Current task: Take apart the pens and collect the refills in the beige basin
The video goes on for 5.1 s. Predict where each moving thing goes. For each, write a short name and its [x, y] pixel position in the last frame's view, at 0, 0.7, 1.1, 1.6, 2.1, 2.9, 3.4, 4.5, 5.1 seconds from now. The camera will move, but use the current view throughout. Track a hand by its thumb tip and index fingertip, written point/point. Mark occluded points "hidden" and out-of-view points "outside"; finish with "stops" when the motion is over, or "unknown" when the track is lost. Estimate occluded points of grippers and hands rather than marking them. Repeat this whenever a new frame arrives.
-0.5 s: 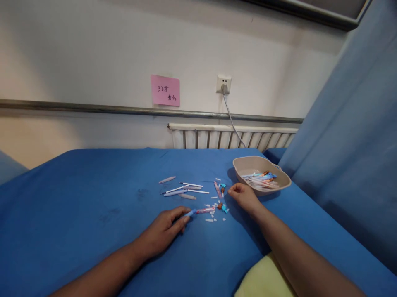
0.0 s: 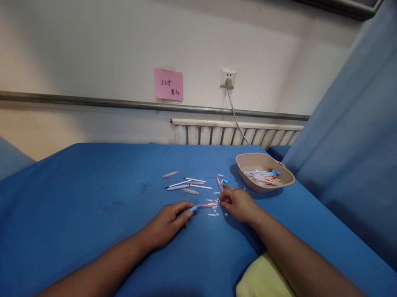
blue pen: [192, 209] [192, 211] [191, 213] [190, 213] [190, 214] [199, 216] stops
left hand: [195, 212]/[198, 215] [196, 214]/[199, 215] [195, 215]/[200, 215] [195, 215]/[200, 216] [195, 215]/[200, 215] [202, 219]/[204, 220] [202, 220]/[204, 221] [199, 219]/[202, 222] [200, 217]/[200, 220]
right hand: [224, 203]/[221, 201] [216, 213]/[214, 215] [210, 221]/[210, 221] [215, 217]/[211, 217] [210, 213]/[210, 212] [209, 199]/[206, 207] [206, 202]/[203, 205] [205, 208]/[199, 216] [216, 197]/[213, 196]

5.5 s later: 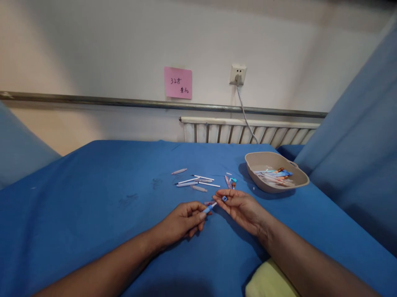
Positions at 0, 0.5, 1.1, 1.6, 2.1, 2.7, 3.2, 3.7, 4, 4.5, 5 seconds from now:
blue pen: [207, 210] [206, 208] [208, 210] [208, 212] [209, 214] [209, 211] [205, 205] [215, 200] [219, 184] [277, 149] [286, 165]
small blue pen cap: [225, 199] [217, 199] [217, 203] [216, 207] [216, 209] [217, 205] [210, 198] [227, 189] [235, 173] [294, 143] [304, 163]
left hand: [210, 214]/[209, 219] [209, 212]/[209, 214] [209, 214]/[209, 218] [210, 217]/[210, 221] [212, 219]/[211, 223] [210, 216]/[210, 222] [206, 207]/[208, 215] [220, 209]/[214, 213] [224, 192]/[223, 193] [277, 157]/[272, 157] [284, 174]/[278, 172]
right hand: [224, 206]/[222, 194] [219, 199]/[218, 199] [221, 198]/[216, 200] [218, 203]/[212, 204] [216, 204]/[209, 207] [222, 197]/[210, 201] [211, 209]/[210, 207] [214, 200]/[218, 203] [225, 187]/[222, 184] [211, 205]/[203, 200] [208, 205]/[209, 206]

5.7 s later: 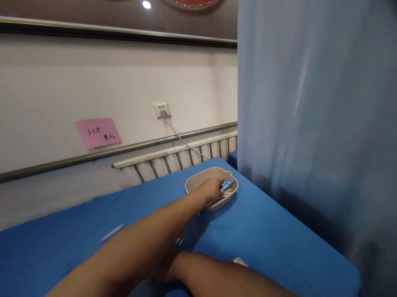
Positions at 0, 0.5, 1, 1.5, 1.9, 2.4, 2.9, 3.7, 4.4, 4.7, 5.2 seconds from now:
blue pen: [225, 186] [224, 200] stops
grey tapered pen grip: [132, 261] [132, 261] [132, 261] [132, 261] [132, 261] [126, 282] [111, 280] [110, 289] outside [104, 294] outside
pink pen barrel: [156, 272] [156, 272] [156, 272] [156, 272] [156, 272] [156, 272] [156, 272] [156, 272] [156, 272] [156, 272] [158, 257]
white pen refill: [146, 246] [146, 246] [146, 246] [146, 246] [148, 249] [147, 254] [137, 261] [128, 274] [119, 280] [109, 275] [108, 277]
left hand: [222, 196]/[222, 193] [195, 198]/[196, 194] [125, 279]/[132, 272] [107, 279]/[117, 272] [129, 274]/[140, 257] [132, 277]/[133, 272] [114, 277]/[122, 274] [119, 288]/[128, 277] [121, 289]/[132, 281] [115, 279]/[124, 270] [115, 276]/[125, 268]
right hand: [142, 285]/[147, 281] [152, 271]/[142, 276] [184, 219]/[183, 216] [163, 241]/[159, 242] [161, 250]/[157, 245] [161, 259]/[161, 251] [154, 254]/[152, 256] [146, 259]/[144, 263] [147, 248]/[148, 249] [157, 271]/[156, 267] [149, 256]/[154, 249]

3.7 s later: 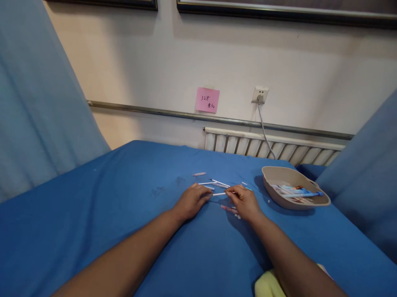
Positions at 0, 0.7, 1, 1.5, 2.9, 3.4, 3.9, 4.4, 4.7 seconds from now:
grey tapered pen grip: [210, 195] [214, 199] [209, 195] [207, 199] [212, 200] [212, 202] [217, 200] [217, 201] [211, 198]
pink pen barrel: [228, 209] [228, 209] [228, 207] [233, 198] [237, 191] [232, 198] [233, 198] [225, 200] [221, 198]
white pen refill: [219, 194] [220, 194] [212, 187] [210, 187] [223, 197] [220, 200] hidden hidden hidden
left hand: [212, 198]/[215, 196] [220, 199]/[221, 200] [214, 191]/[214, 190] [214, 190]/[215, 190] [219, 203]/[222, 201] [220, 202]/[223, 202] [219, 204]/[224, 202] [218, 202]/[221, 203] [216, 199]/[216, 190]
right hand: [228, 194]/[224, 195] [234, 187]/[230, 188] [230, 206]/[229, 204] [230, 193]/[231, 191] [235, 186]/[237, 192] [224, 200]/[227, 199] [223, 196]/[227, 203] [224, 201]/[223, 201] [224, 198]/[223, 202]

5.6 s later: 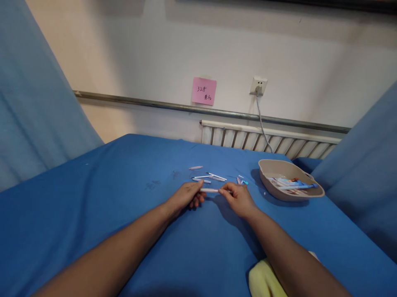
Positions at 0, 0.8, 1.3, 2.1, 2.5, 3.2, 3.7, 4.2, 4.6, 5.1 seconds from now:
grey tapered pen grip: [204, 191] [207, 189] [207, 189] [268, 170] hidden hidden hidden hidden hidden hidden
pink pen barrel: [215, 191] [216, 190] [216, 189] [277, 170] hidden hidden hidden hidden hidden hidden
white pen refill: [202, 177] [202, 177] [202, 177] [202, 177] [202, 177] [202, 177] [201, 183] [207, 181] [224, 192] [238, 181]
pale lavender pen barrel: [203, 181] [203, 181] [203, 181] [203, 181] [203, 181] [203, 181] [200, 184] [204, 184] [219, 195] [216, 190]
pink pen barrel: hidden hidden hidden [238, 182] [238, 182] [236, 181] [238, 189] [237, 191] [241, 187] [263, 178]
left hand: [207, 183]/[207, 192] [210, 191]/[206, 187] [210, 186]/[204, 191] [207, 183]/[205, 182] [204, 182]/[204, 182] [190, 176]/[196, 172] [197, 186]/[198, 185] [201, 188]/[202, 190] [218, 200]/[216, 202] [214, 196]/[214, 198]
right hand: [220, 191]/[220, 194] [219, 187]/[219, 191] [220, 188]/[220, 192] [282, 170]/[279, 170] [273, 173]/[274, 169] [237, 184]/[238, 183] [237, 188]/[238, 188] [227, 190]/[230, 194] [230, 184]/[231, 191] [253, 172]/[251, 181]

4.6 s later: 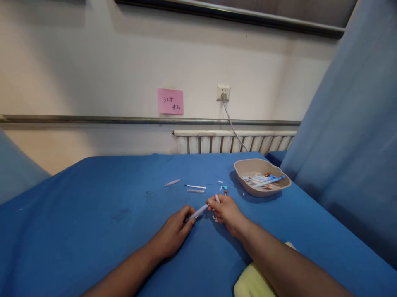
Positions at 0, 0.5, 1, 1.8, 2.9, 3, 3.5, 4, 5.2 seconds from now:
white pen refill: [201, 210] [214, 193] [216, 193] [216, 194] [205, 213] [203, 213] [208, 209] stops
pink pen barrel: [217, 200] [235, 186] [236, 186] [236, 188] [215, 205] [213, 206] [223, 200] [241, 181] [216, 204]
right hand: [208, 197]/[211, 204] [229, 180]/[229, 190] [228, 180]/[229, 190] [229, 182]/[230, 191] [203, 207]/[209, 216] [203, 206]/[207, 215] [228, 181]/[221, 196] [248, 173]/[246, 182] [213, 198]/[217, 204]

